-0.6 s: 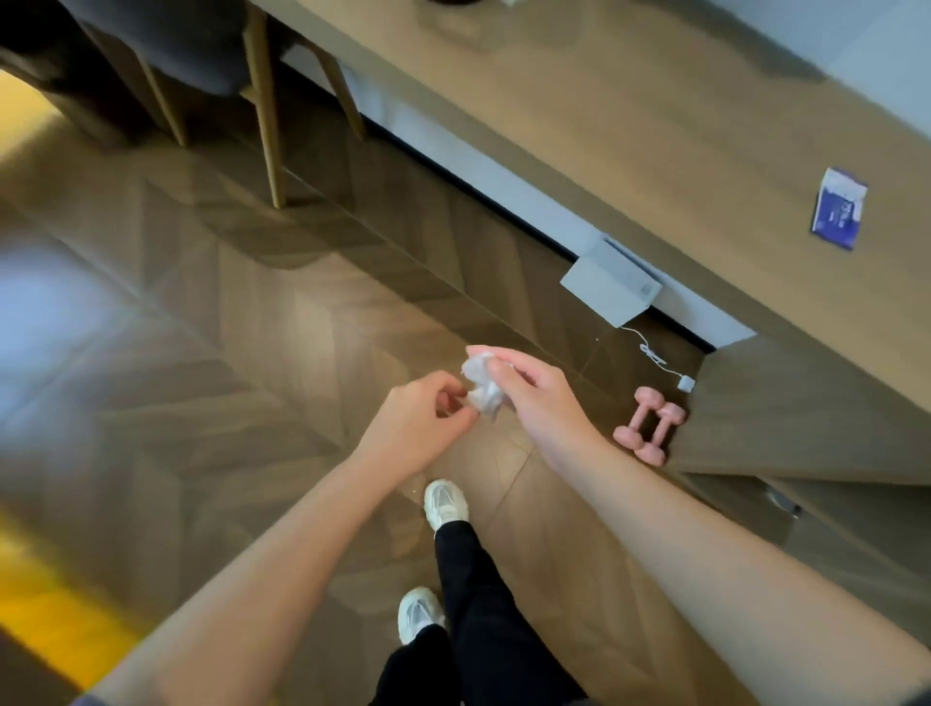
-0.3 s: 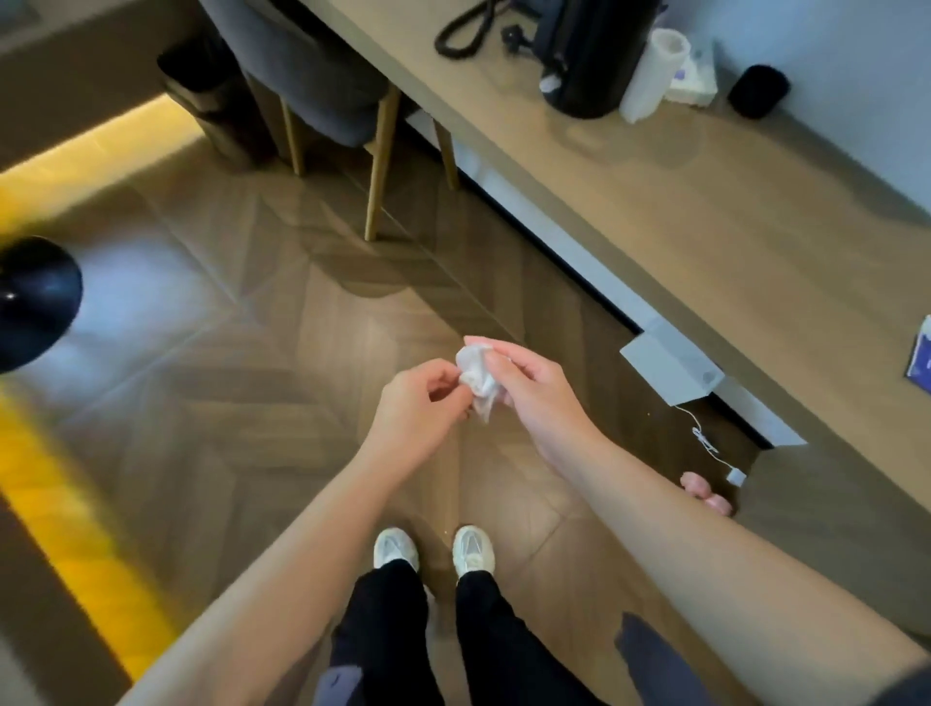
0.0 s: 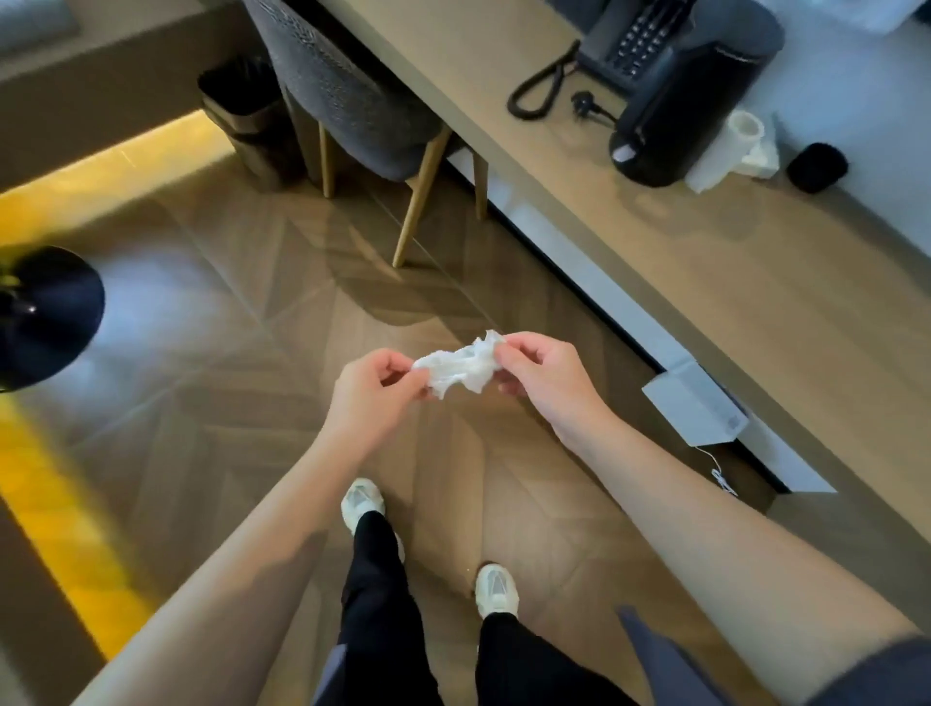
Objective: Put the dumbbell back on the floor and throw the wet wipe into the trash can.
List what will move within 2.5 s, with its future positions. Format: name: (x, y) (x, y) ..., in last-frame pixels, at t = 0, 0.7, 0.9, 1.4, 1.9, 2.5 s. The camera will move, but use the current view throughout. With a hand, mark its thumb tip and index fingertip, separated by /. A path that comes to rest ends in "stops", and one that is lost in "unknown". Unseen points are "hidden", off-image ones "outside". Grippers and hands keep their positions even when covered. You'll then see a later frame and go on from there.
white wet wipe: (460, 367) (284, 141) (241, 79) outside (188, 12) (221, 53)
left hand: (425, 376)/(419, 382) (250, 142)/(256, 130) (205, 83)/(216, 81) outside (162, 3)/(172, 7) (202, 52)/(212, 43)
right hand: (496, 349)/(482, 352) (317, 124)/(320, 131) (272, 59)/(275, 66) outside (207, 15)/(211, 16) (234, 52)/(268, 70)

